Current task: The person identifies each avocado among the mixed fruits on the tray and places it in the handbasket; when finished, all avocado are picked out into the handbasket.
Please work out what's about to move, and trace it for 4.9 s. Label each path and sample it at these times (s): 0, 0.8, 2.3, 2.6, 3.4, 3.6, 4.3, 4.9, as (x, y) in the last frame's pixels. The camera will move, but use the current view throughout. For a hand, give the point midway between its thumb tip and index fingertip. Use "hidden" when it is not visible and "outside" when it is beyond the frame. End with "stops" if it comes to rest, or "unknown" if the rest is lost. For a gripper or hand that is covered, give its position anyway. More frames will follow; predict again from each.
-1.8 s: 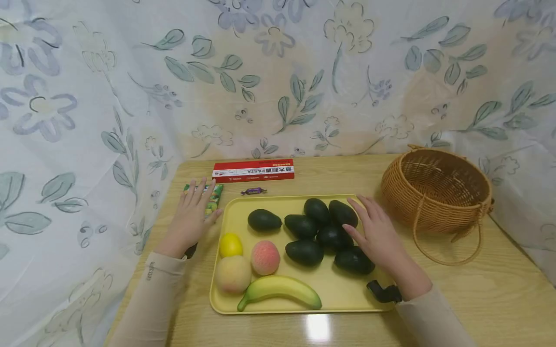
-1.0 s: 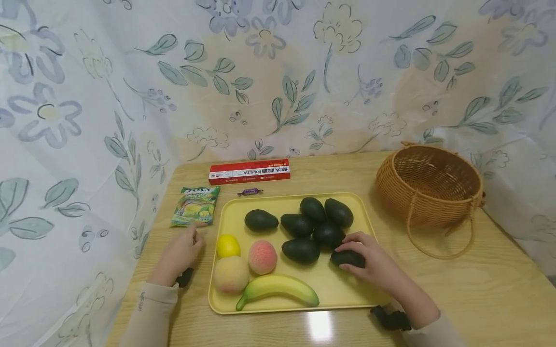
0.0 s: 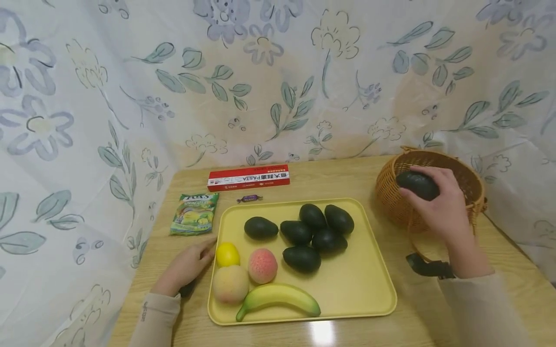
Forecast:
dark green avocado: (418, 185) (426, 179) (407, 187) stops
dark green avocado: (339, 219) (339, 219) (339, 217) (337, 218) (392, 175) (410, 169) (416, 181) hidden
right hand: (408, 182) (421, 176) (334, 220) (334, 221) (382, 182) (397, 175) (410, 178) (325, 192)

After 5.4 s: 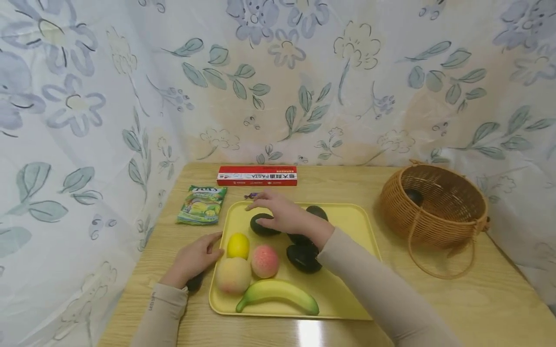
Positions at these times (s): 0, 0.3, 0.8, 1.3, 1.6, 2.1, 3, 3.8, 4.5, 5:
dark green avocado: (264, 225) (259, 224) (262, 226) (297, 199) (331, 187) (406, 167) hidden (415, 193) stops
dark green avocado: (304, 257) (304, 257) (304, 257) (304, 257) (304, 257) (304, 257) (304, 257) (309, 260) (305, 261) (359, 212)
right hand: (254, 217) (251, 231) (259, 236) (291, 208) (325, 194) (396, 165) (410, 176) (296, 260) (298, 266) (347, 215)

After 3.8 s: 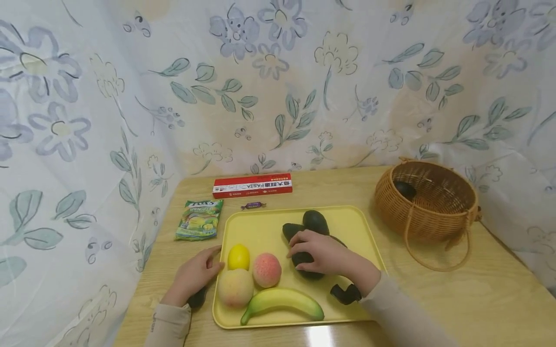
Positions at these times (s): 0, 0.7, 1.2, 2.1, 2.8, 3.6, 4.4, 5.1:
dark green avocado: (307, 263) (303, 265) (351, 212) (422, 183) hidden hidden hidden hidden
dark green avocado: (334, 248) (334, 248) (334, 248) (334, 248) (334, 248) (338, 251) (385, 193) (406, 179)
right hand: (295, 265) (297, 271) (340, 215) (411, 182) (350, 223) (329, 257) (374, 194) (399, 175)

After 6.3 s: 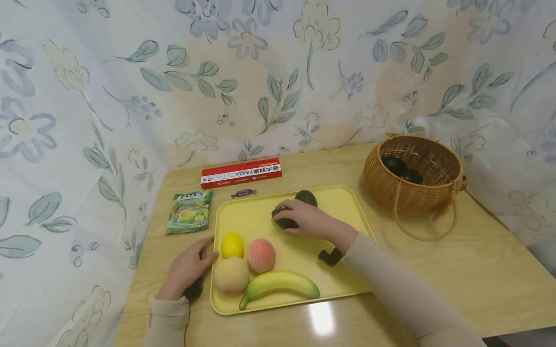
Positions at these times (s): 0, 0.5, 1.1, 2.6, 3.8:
dark green avocado: (286, 218) (287, 223) (357, 161) (404, 170) hidden
dark green avocado: (307, 201) (307, 201) (307, 201) (304, 204) (374, 154)
right hand: (282, 228) (285, 231) (347, 162) (297, 206) (360, 157)

